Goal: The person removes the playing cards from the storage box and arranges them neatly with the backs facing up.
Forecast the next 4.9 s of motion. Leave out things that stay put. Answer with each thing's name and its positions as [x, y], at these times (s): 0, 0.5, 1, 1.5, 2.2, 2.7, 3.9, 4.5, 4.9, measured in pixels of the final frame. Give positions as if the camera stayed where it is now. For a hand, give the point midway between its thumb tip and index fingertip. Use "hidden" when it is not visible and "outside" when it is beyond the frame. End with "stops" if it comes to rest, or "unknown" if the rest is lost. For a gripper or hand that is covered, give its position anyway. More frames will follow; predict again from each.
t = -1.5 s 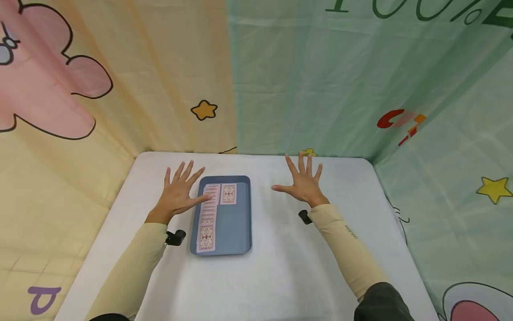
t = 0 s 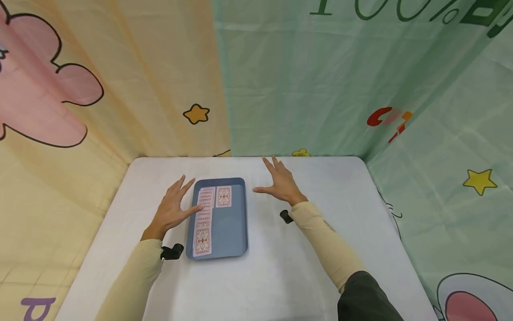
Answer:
left hand: [195, 194] [190, 203] [186, 213] [187, 225] [188, 232] [187, 235] stops
right hand: [257, 174] [239, 185] [222, 196] [212, 209] [202, 225] [201, 228] [200, 236] stops

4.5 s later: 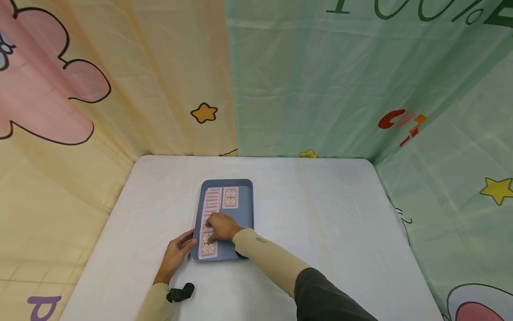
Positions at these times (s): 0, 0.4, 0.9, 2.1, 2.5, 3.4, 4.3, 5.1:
red-backed playing card: [208, 245] [209, 247] [209, 245] [209, 245] [221, 223] [269, 188] stops
right hand: [204, 236] [204, 236] [206, 232] [203, 234] [216, 213] [268, 178] [268, 182] [235, 190]

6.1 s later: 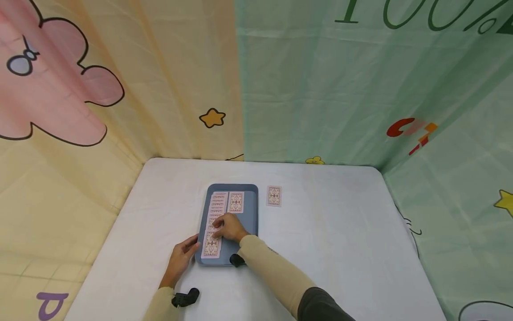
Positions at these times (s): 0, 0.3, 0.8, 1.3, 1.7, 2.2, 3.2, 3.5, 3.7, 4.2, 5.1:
red-backed playing card: [212, 245] [212, 248] [213, 249] [213, 249] [213, 249] [228, 235] [282, 195] [289, 195] stops
right hand: [210, 233] [209, 236] [209, 237] [209, 236] [210, 238] [222, 223] [281, 182] [289, 184] [291, 186] [291, 188] [255, 192]

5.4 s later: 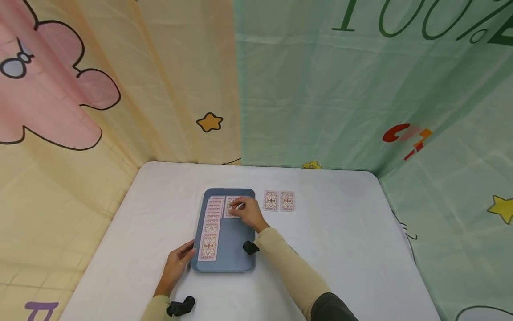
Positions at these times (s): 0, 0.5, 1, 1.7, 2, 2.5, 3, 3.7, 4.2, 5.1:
red-backed playing card: [208, 247] [208, 247] [208, 247] [207, 248] [208, 248] [208, 247] [208, 248] [209, 248] [214, 240] [269, 201]
right hand: [227, 209] [207, 231] [206, 237] [206, 241] [206, 241] [206, 241] [206, 241] [205, 241] [208, 231] [267, 192]

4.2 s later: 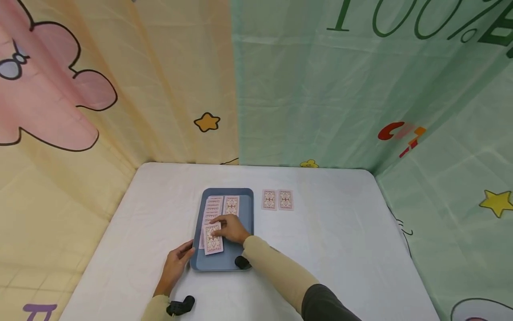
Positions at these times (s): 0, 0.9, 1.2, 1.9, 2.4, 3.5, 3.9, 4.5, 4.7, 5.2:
red-backed playing card: [213, 239] [267, 200] [287, 195] [304, 198] stops
right hand: [207, 230] [265, 191] [287, 187] [303, 192] [303, 192] [255, 196] [228, 206] [207, 225] [205, 227] [205, 229]

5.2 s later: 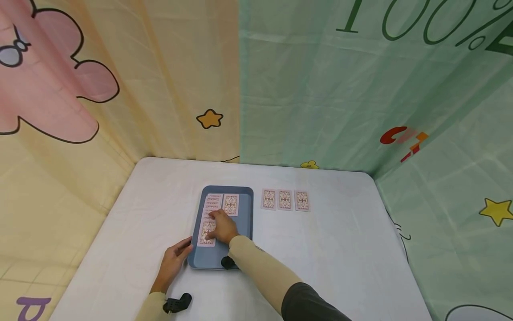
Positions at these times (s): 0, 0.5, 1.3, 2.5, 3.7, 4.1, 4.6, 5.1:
red-backed playing card: [207, 234] [207, 234] [207, 236] [272, 208] [321, 203] [320, 202] stops
right hand: [204, 227] [204, 229] [202, 225] [268, 197] [320, 194] [319, 193] [320, 190] [313, 189]

